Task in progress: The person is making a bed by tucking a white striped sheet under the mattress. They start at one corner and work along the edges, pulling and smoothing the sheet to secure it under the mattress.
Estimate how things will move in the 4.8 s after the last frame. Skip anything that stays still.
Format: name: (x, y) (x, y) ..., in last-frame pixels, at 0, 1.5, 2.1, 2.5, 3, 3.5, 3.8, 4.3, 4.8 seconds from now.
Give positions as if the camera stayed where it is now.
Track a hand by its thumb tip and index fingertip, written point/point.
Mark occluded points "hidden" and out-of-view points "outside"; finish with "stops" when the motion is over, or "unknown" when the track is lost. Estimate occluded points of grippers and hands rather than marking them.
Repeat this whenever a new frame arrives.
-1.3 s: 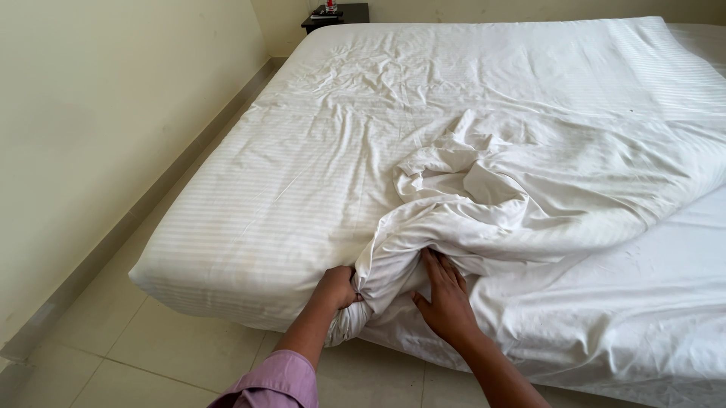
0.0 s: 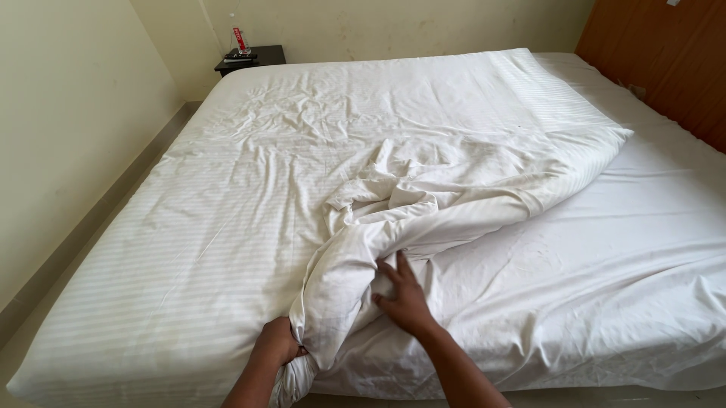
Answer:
white striped sheet: (346, 187) (327, 183) (325, 186) (330, 186) (340, 187) (338, 188) (335, 188) (336, 189) (334, 184)
left hand: (308, 352)/(297, 335) (304, 349)/(292, 330) (310, 392)/(277, 397) (291, 404)/(289, 395) outside/(284, 398) (276, 405)/(280, 403) (278, 377)/(277, 372) (325, 332)/(295, 316) (305, 331)/(295, 326)
right hand: (375, 298)/(382, 255) (300, 360)/(286, 324) (300, 363)/(286, 328) (304, 367)/(288, 329) (307, 385)/(280, 346) (313, 374)/(292, 351) (311, 358)/(295, 335) (368, 296)/(364, 262) (423, 278)/(444, 244)

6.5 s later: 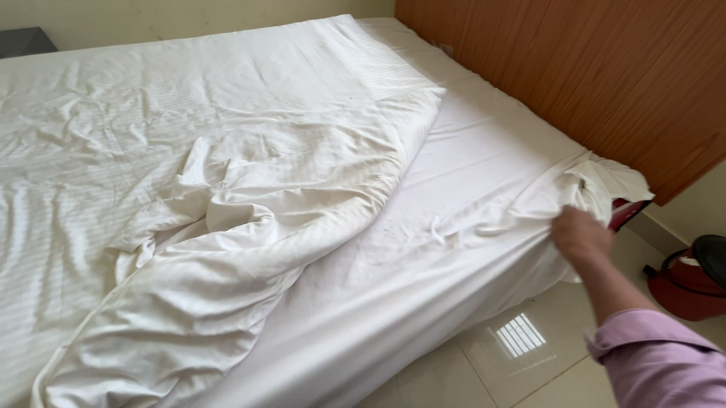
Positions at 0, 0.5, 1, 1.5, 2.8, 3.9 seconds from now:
white striped sheet: hidden (163, 190) (153, 205) (131, 215) (96, 225) (74, 218)
plain white bottom sheet: (454, 215) (469, 223) (403, 282) stops
right hand: (555, 218)/(561, 223) (550, 226)/(560, 234) outside outside outside/(133, 406) outside/(130, 403)

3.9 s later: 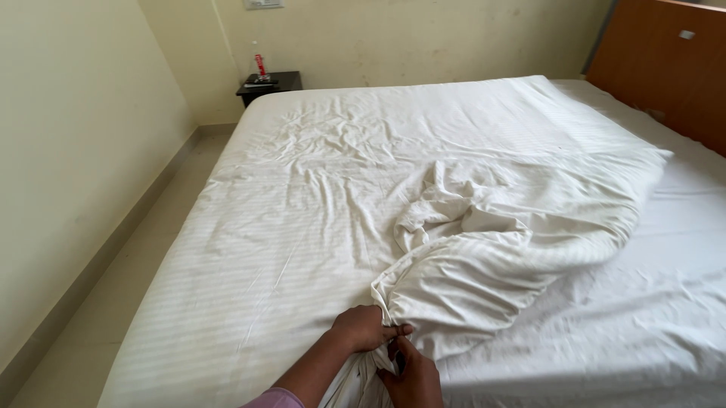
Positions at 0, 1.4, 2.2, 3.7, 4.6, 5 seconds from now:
white striped sheet: (386, 204) (386, 224) (392, 228) (337, 238) (363, 257) (360, 272)
left hand: (413, 334)/(372, 338) (386, 399)/(372, 373) (381, 389)/(372, 380) (356, 394)/(358, 368) (238, 358)/(223, 320) (246, 365)/(232, 335)
right hand: (379, 373)/(391, 348) (389, 407)/(399, 366) (386, 373)/(403, 347) (367, 371)/(357, 341) (368, 378)/(361, 345) outside/(354, 386)

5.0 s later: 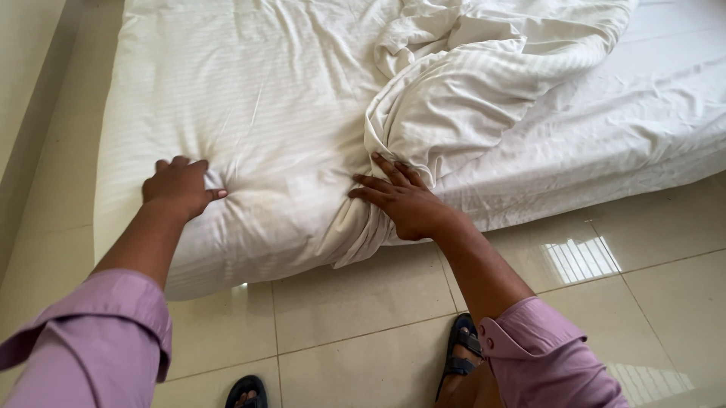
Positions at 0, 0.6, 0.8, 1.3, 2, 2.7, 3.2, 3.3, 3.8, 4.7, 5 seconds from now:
white striped sheet: (340, 79) (341, 49) (340, 31) (320, 0) outside (324, 4) (328, 6) (327, 2) (336, 10) (341, 8) (355, 4)
left hand: (229, 194)/(204, 169) (284, 185)/(267, 179) (304, 192)/(289, 173) (342, 206)/(329, 185) (353, 205)/(333, 181) (351, 183)/(332, 182) (352, 187)/(332, 184) (351, 187)/(331, 183) (351, 189)/(328, 184) (347, 193)/(332, 182) (347, 198)/(329, 183)
right hand: (399, 226)/(348, 194) (368, 189)/(370, 189) (356, 193)/(366, 186) (333, 183)/(341, 172) (338, 161)/(339, 144) (369, 205)/(379, 187) (344, 203)/(386, 185) (344, 202)/(393, 185) (346, 215)/(362, 206) (356, 196)/(370, 221) (355, 189)/(368, 214)

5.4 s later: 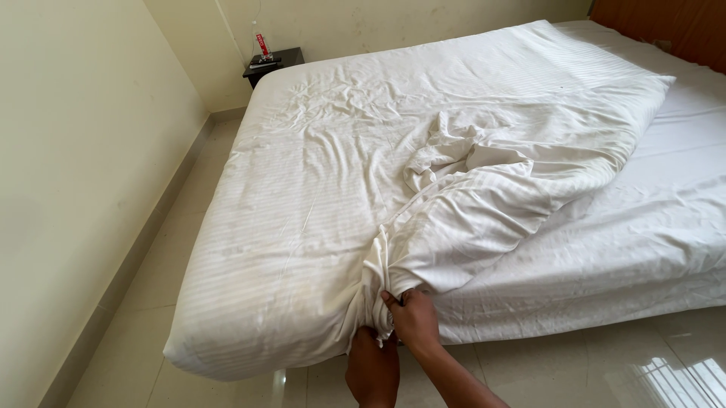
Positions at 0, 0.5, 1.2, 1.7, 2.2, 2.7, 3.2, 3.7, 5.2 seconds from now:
white striped sheet: (388, 162) (387, 165) (388, 167) (386, 169) (387, 167) (381, 166) (369, 160) (357, 167) (371, 168)
left hand: (391, 331)/(374, 332) (378, 333)/(373, 335) (381, 334)/(371, 331) (382, 311)/(350, 287) (385, 308)/(352, 296) (384, 297)/(355, 285) (374, 280)/(368, 251) (366, 281)/(361, 263) (372, 297)/(349, 285)
right hand: (383, 293)/(397, 317) (384, 312)/(391, 314) (383, 336)/(379, 331) (367, 342)/(380, 322) (369, 331)/(381, 340) (374, 340)/(389, 336) (418, 195)/(415, 182) (391, 185)/(392, 187) (391, 249)/(395, 272)

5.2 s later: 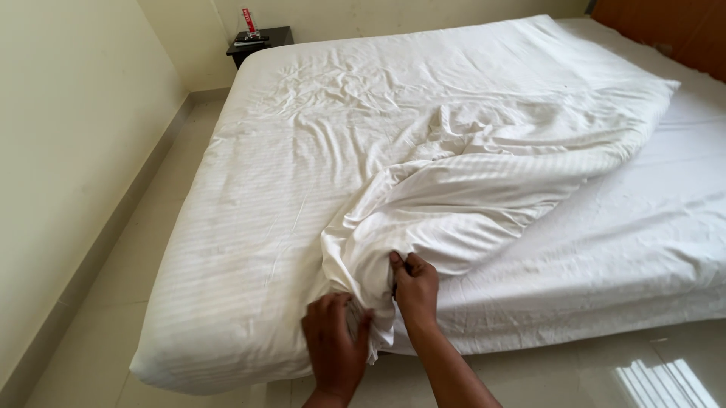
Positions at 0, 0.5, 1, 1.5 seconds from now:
left hand: (373, 306)/(347, 291) (367, 298)/(365, 282) (386, 290)/(382, 277) (406, 320)/(379, 280)
right hand: (394, 254)/(397, 279) (387, 295)/(396, 296) (371, 367)/(384, 352) (364, 359)/(373, 351)

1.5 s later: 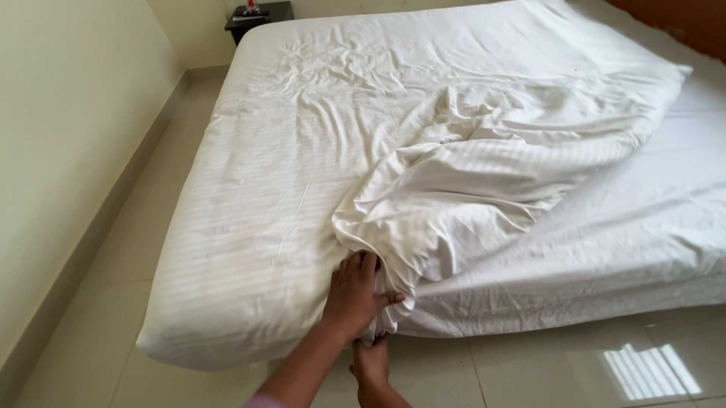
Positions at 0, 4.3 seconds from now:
left hand: (402, 294)/(376, 255) (288, 367)/(284, 346)
right hand: (361, 332)/(370, 325) (345, 329)/(347, 324)

